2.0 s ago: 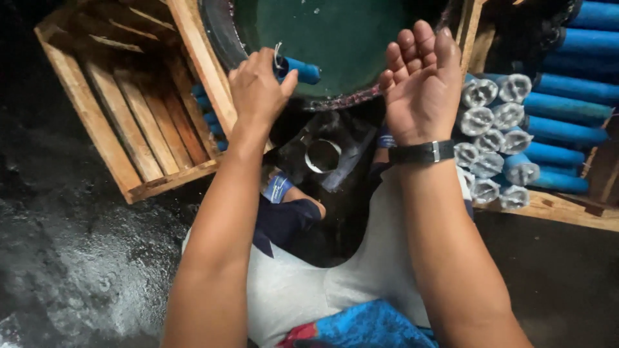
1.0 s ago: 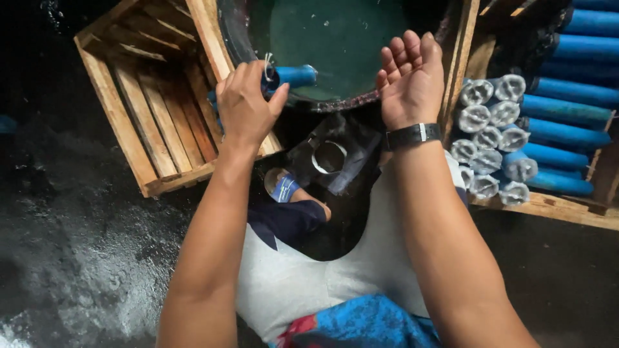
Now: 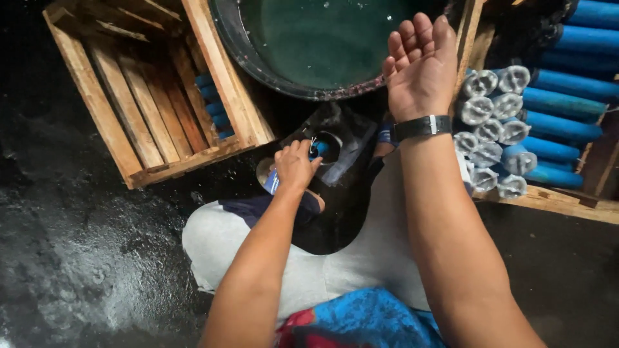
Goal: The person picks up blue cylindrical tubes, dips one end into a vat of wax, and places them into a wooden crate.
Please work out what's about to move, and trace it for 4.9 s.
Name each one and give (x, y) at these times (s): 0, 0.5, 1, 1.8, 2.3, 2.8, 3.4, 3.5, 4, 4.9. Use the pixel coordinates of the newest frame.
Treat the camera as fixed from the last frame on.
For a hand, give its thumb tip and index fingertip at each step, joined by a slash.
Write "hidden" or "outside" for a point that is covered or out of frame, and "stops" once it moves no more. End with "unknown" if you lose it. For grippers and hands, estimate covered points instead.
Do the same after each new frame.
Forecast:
blue cylindrical tube: (318, 149) (317, 156) (315, 156) (308, 93) (317, 57) (315, 56) (307, 121) (316, 140) (319, 145) (313, 154)
left hand: (320, 159)/(309, 144) (314, 166)/(303, 148) (311, 170)/(299, 151) (303, 103)/(282, 91) (316, 59)/(295, 46) (311, 56)/(290, 41) (301, 134)/(282, 121) (310, 148)/(294, 136) (321, 150)/(306, 144) (312, 165)/(297, 151)
right hand: (442, 21)/(418, 19) (442, 23)/(418, 21) (446, 25)/(421, 23) (459, 11)/(433, 6) (457, 6)/(427, 1) (455, 10)/(425, 7) (448, 16)/(422, 14) (446, 16)/(420, 15) (449, 15)/(421, 12) (443, 21)/(418, 19)

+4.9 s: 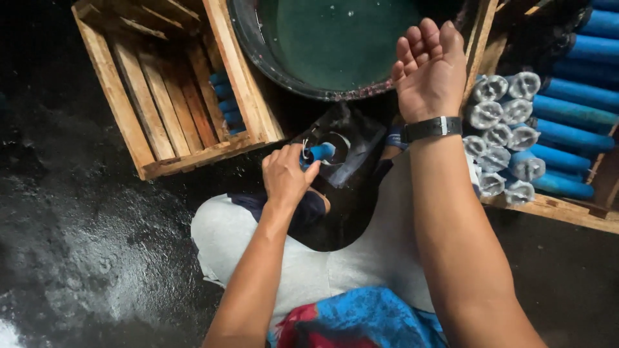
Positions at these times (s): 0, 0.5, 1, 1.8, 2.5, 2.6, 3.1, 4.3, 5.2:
blue cylindrical tube: (318, 153) (315, 148) (317, 137) (327, 62) (312, 75) (310, 98) (325, 147) (313, 134) (327, 61)
left hand: (317, 164)/(303, 150) (311, 158)/(296, 144) (311, 144)/(296, 130) (327, 64)/(309, 53) (296, 87)/(283, 71) (295, 108)/(281, 91) (324, 153)/(311, 142) (306, 138)/(291, 126) (326, 61)/(309, 48)
right hand: (448, 27)/(424, 25) (450, 25)/(426, 22) (455, 23)/(430, 19) (455, 19)/(428, 16) (455, 24)/(430, 23) (458, 22)/(432, 22) (456, 22)/(430, 20) (455, 20)/(430, 21) (452, 10)/(425, 9)

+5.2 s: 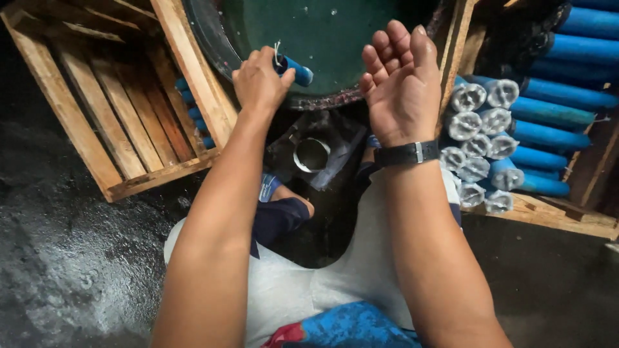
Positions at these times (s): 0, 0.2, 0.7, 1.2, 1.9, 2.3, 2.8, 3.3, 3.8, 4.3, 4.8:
blue cylindrical tube: (294, 71) (286, 70) (277, 108) (282, 95) (142, 95) (87, 54) (153, 53) (172, 50) hidden hidden hidden
blue cylindrical tube: (584, 47) (584, 47) (584, 47) (584, 47) (584, 47) (584, 47) (584, 47) (584, 47) (584, 47) (584, 47) (615, 35)
left hand: (292, 71)/(273, 57) (279, 70)/(263, 56) (280, 130)/(257, 104) (265, 165)/(260, 139) (198, 100)/(183, 95) (119, 78)/(99, 57) (171, 50)/(173, 43) (185, 49)/(189, 48) (180, 116)/(176, 93) (261, 179)/(257, 157) (247, 169)/(242, 144)
right hand: (420, 31)/(391, 27) (420, 33)/(391, 30) (302, 80)/(290, 92) (284, 100)/(291, 71) (249, 127)/(237, 74) (260, 76)/(267, 54) (302, 53)/(309, 40) unknown

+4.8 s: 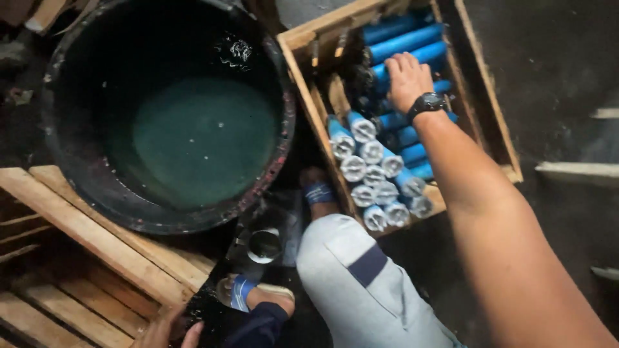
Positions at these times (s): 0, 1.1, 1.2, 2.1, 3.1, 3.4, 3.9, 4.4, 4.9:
blue cylindrical tube: (410, 61) (429, 93) (427, 93) (228, 258) (212, 319) (209, 323) (209, 313) outside outside
left hand: (198, 322)/(183, 302) (210, 346)/(193, 321) (209, 347)/(193, 323) outside outside outside outside outside outside
right hand: (392, 90)/(388, 64) (413, 104)/(408, 98) (408, 102)/(406, 97) (224, 233)/(208, 236) (219, 253)/(217, 265) (215, 258)/(215, 269) (224, 239)/(230, 236) outside/(138, 328) outside

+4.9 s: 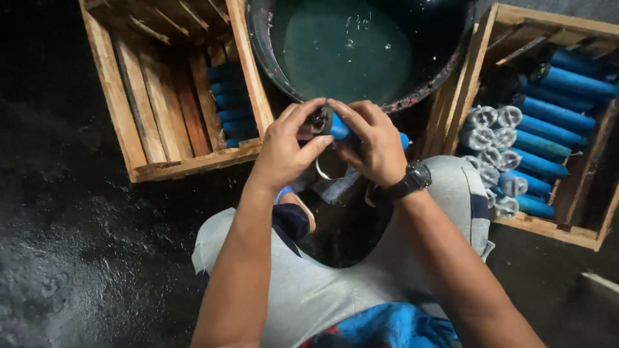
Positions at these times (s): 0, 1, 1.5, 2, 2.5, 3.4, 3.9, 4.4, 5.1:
blue cylindrical tube: (358, 130) (355, 133) (374, 128) (341, 120) (338, 162) (339, 169) (342, 161) (339, 70) (339, 62)
left hand: (332, 137)/(325, 96) (318, 118)/(296, 82) (379, 212)/(357, 139) (340, 139)/(318, 115) (338, 169)/(326, 155) (338, 179)/(327, 163) (339, 170)/(327, 154) (339, 68)/(318, 60) (341, 63)/(323, 49)
right hand: (332, 142)/(330, 103) (348, 118)/(356, 88) (396, 97)/(374, 102) (385, 108)/(361, 119) (474, 72)/(443, 69) (460, 73)/(431, 71) (531, 13)/(513, 20) outside outside

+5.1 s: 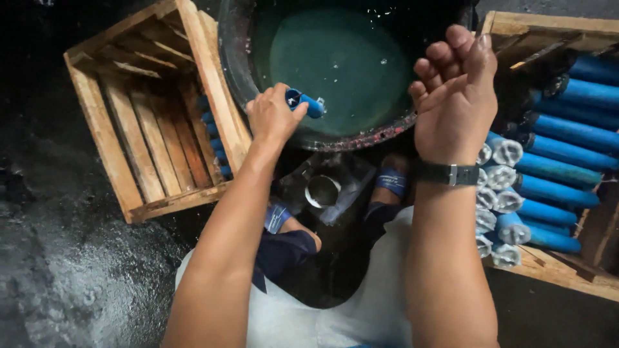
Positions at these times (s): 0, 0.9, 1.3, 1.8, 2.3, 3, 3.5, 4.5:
blue cylindrical tube: (305, 103) (307, 206) (315, 195) (313, 203) (308, 212) (303, 218) (277, 186) (300, 99)
left hand: (306, 105)/(286, 92) (304, 215)/(292, 196) (316, 205)/(306, 189) (311, 215)/(300, 196) (304, 224)/(294, 205) (302, 232)/(291, 213) (272, 194)/(256, 174) (299, 101)/(282, 84)
right hand: (487, 43)/(454, 37) (487, 66)/(456, 69) (483, 63)/(460, 72) (484, 67)/(454, 64) (482, 70)/(453, 71) (486, 66)/(458, 68) (488, 65)/(457, 62) (474, 51)/(444, 53)

